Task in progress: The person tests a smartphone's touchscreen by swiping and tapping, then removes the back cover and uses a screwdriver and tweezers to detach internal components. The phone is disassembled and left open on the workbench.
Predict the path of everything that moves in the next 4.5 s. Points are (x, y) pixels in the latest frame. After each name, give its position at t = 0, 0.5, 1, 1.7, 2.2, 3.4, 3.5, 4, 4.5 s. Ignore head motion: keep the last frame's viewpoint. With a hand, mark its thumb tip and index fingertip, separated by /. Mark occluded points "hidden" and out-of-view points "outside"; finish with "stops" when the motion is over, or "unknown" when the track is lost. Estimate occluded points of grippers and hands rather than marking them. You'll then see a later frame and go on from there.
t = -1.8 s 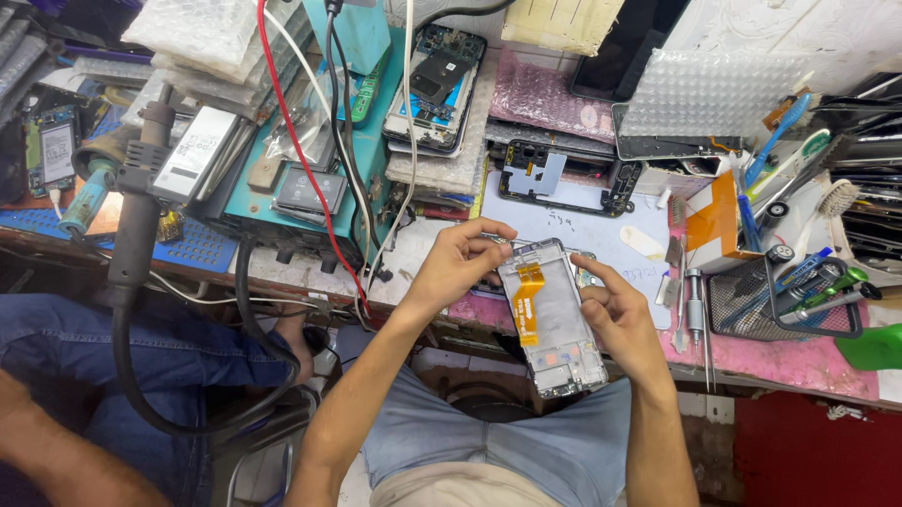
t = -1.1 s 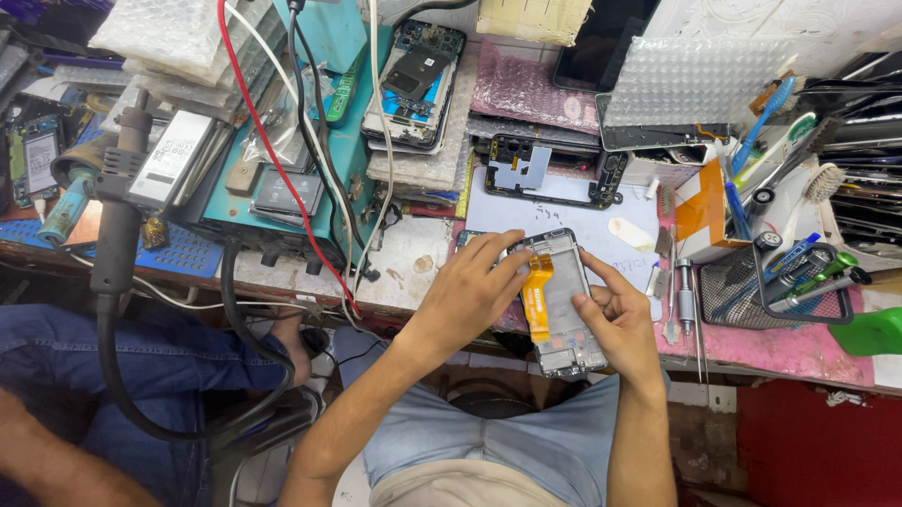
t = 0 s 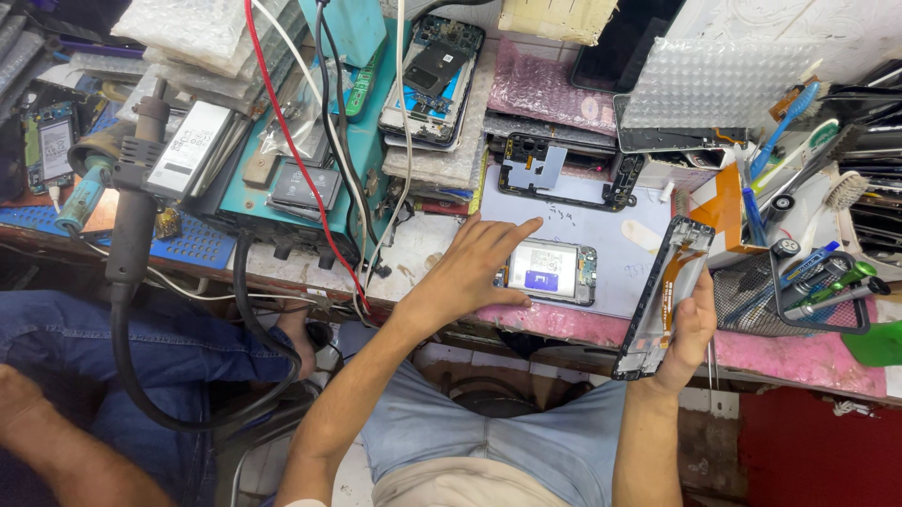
phone display frame with orange flex cable: (664, 299) (681, 248) (695, 171) (673, 163) (667, 176) (768, 214) stops
flat black screen panel: (674, 139) (674, 139) (674, 139) (674, 139) (674, 139) (674, 139) (728, 147) (720, 139) (711, 135)
left hand: (525, 307)/(538, 221) (528, 304)/(527, 222) (528, 304)/(526, 223) (529, 304)/(525, 223) (529, 305)/(527, 224) (650, 147)/(680, 125) (642, 147)/(672, 128) (645, 146)/(644, 141) (644, 143)/(652, 133)
right hand: (688, 303)/(689, 251) (697, 257)/(728, 243) (708, 186)/(725, 168) (677, 195)/(724, 145) (636, 192)/(714, 155) (714, 229)/(828, 223) stops

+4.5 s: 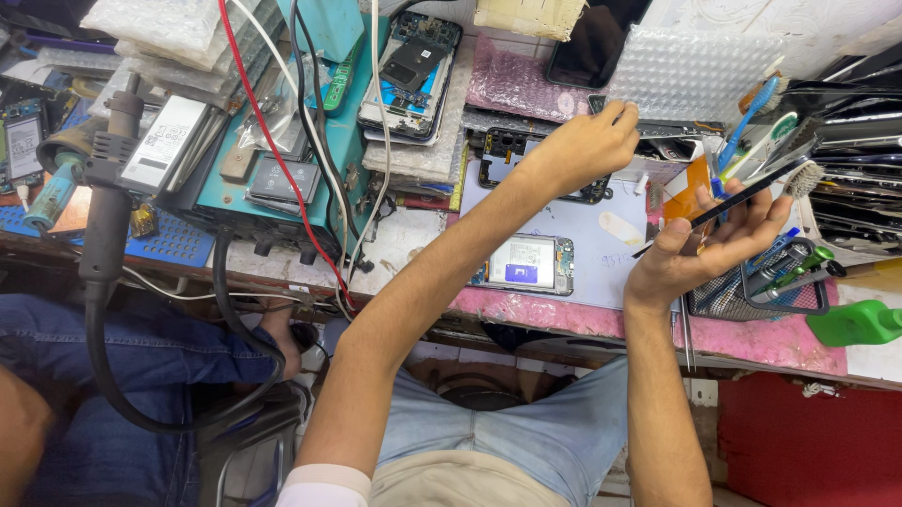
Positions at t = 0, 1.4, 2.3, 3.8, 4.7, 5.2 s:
phone display frame with orange flex cable: (724, 204) (663, 210) (464, 291) (429, 332) (487, 334) (545, 321)
opened smartphone with white battery: (516, 262) (516, 262) (516, 262) (516, 260) (537, 258) (537, 258)
flat black screen panel: (668, 127) (642, 135) stops
left hand: (612, 139)/(619, 129) (452, 277)/(439, 234) (431, 311)/(452, 293) (379, 316)/(402, 319) (432, 317)/(457, 311) (511, 373)/(507, 316)
right hand: (680, 218)/(782, 210) (602, 242)/(700, 195) (477, 343)/(481, 255) (515, 292)/(519, 227) (536, 337)/(518, 310) (590, 347)/(584, 314)

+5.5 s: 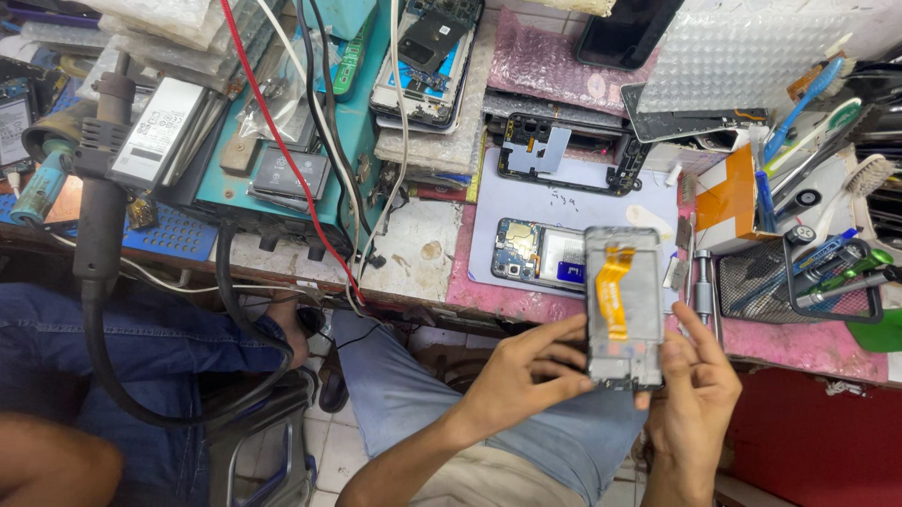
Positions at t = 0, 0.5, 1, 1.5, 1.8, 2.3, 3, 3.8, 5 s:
phone display frame with orange flex cable: (624, 307) (676, 274) (666, 270) (657, 270) stops
gray precision screwdriver: (703, 290) (703, 290) (703, 290) (703, 290) (702, 296) (714, 299) (648, 304) (551, 263) (534, 253)
left hand: (583, 386)/(580, 317) (638, 326)/(635, 291) (523, 297)/(523, 226) (515, 286)/(515, 229) (514, 284)/(517, 223) (516, 294)/(514, 221) (509, 285)/(506, 211) stops
right hand: (671, 342)/(676, 309) (706, 329)/(703, 302) (668, 335)/(709, 308) (694, 338)/(719, 322) (693, 321)/(712, 309) (709, 332)/(730, 317) (627, 313)/(633, 300) (535, 274)/(573, 249) (546, 260)/(550, 224)

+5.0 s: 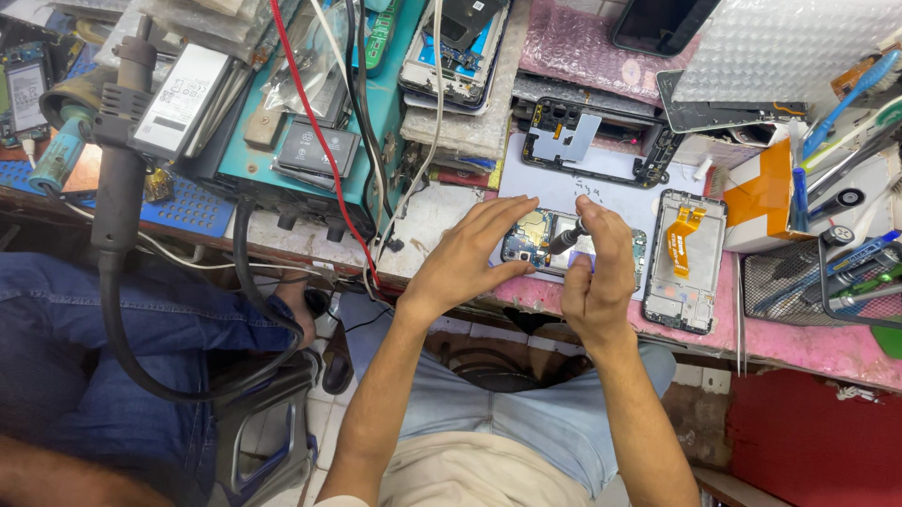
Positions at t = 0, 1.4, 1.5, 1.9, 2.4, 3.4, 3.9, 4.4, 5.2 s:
gray precision screwdriver: (567, 239) (582, 238) (588, 233) (591, 236) (588, 236) (576, 241) (610, 234) (658, 250) (687, 243)
left hand: (530, 271)/(535, 199) (532, 274)/(538, 203) (532, 274)/(538, 203) (532, 274)/(529, 196) (533, 277)/(524, 186) (532, 276)/(529, 194) (554, 272)/(550, 248) (533, 197)/(525, 192) (525, 187)/(529, 173)
right hand: (576, 247)/(586, 210) (569, 246)/(606, 213) (568, 241)/(613, 207) (571, 244)/(617, 208) (569, 245)/(612, 211) (587, 251)/(605, 210) (601, 243)/(656, 208) (650, 256)/(721, 248) (680, 248)/(734, 228)

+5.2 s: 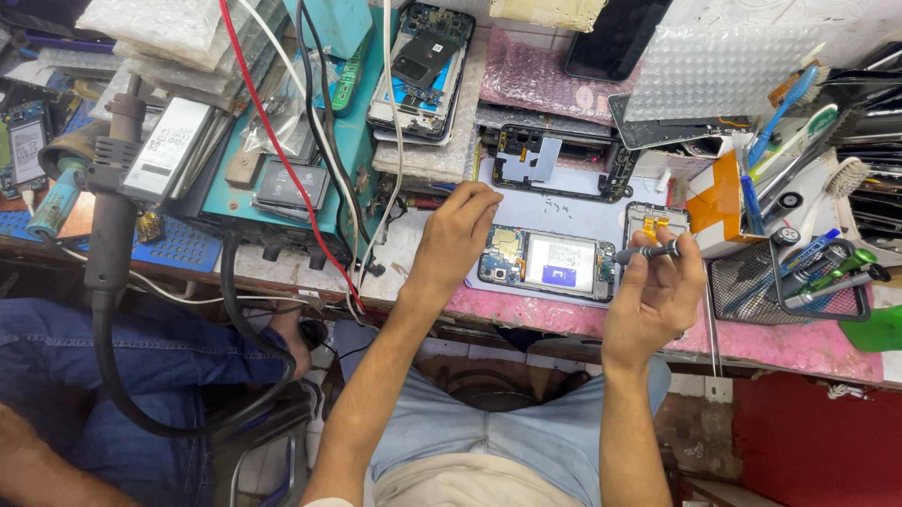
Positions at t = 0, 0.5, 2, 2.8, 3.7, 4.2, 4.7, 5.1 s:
gray precision screwdriver: (645, 252) (648, 251) (629, 244) (637, 246) (640, 247) (644, 249) (648, 249) (661, 258)
left hand: (494, 209)/(497, 196) (490, 205)/(493, 192) (498, 207)/(503, 189) (483, 196)/(485, 171) (483, 196)/(487, 171) (484, 196)/(488, 173) (488, 198)/(491, 180) (580, 268)/(583, 251)
right hand: (641, 257)/(686, 235) (643, 257)/(686, 236) (606, 247)/(646, 218) (614, 250)/(663, 221) (646, 280)/(676, 224) (643, 266)/(679, 231) (650, 274)/(691, 233) (649, 266)/(706, 252)

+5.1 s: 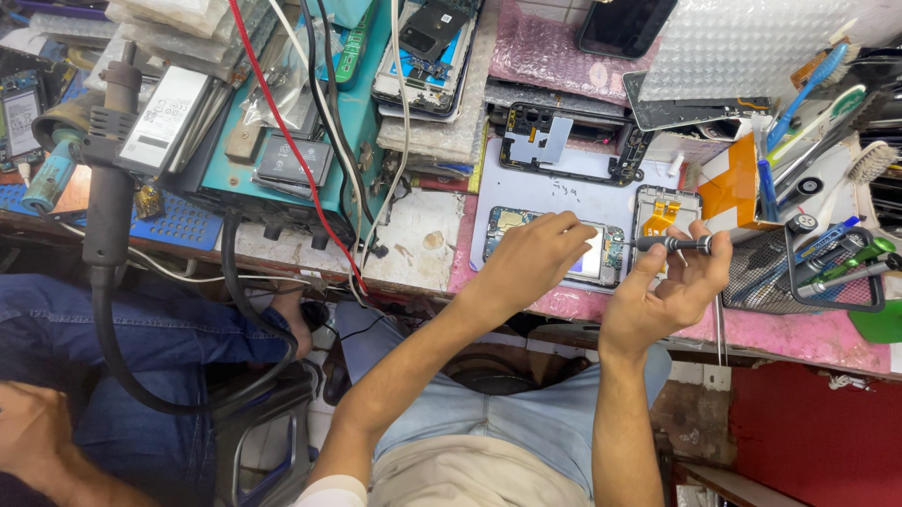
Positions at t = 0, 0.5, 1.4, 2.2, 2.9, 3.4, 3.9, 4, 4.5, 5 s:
gray precision screwdriver: (671, 244) (676, 247) (686, 255) (658, 367) (650, 365) (654, 373) (879, 413) (901, 389) (814, 369) (714, 347)
green plastic bottle: (877, 323) (877, 323) (877, 323) (877, 323) (877, 323) (877, 323) (877, 323) (877, 323) (899, 330) (667, 344)
left hand: (587, 252)/(591, 236) (571, 239)/(573, 236) (530, 247)/(537, 227) (610, 247)/(603, 235) (613, 248)/(600, 232) (615, 252)/(612, 237) (606, 254)/(609, 236) (610, 276)/(614, 253) (514, 296)/(528, 282) (467, 261)/(476, 245)
right hand: (659, 251)/(718, 237) (666, 251)/(730, 245) (671, 258)/(737, 259) (648, 369)/(704, 356) (644, 367)/(695, 353) (648, 373)/(699, 361) (824, 380)/(879, 386) (851, 352)/outside outside/(901, 338) (658, 327)/(677, 295)

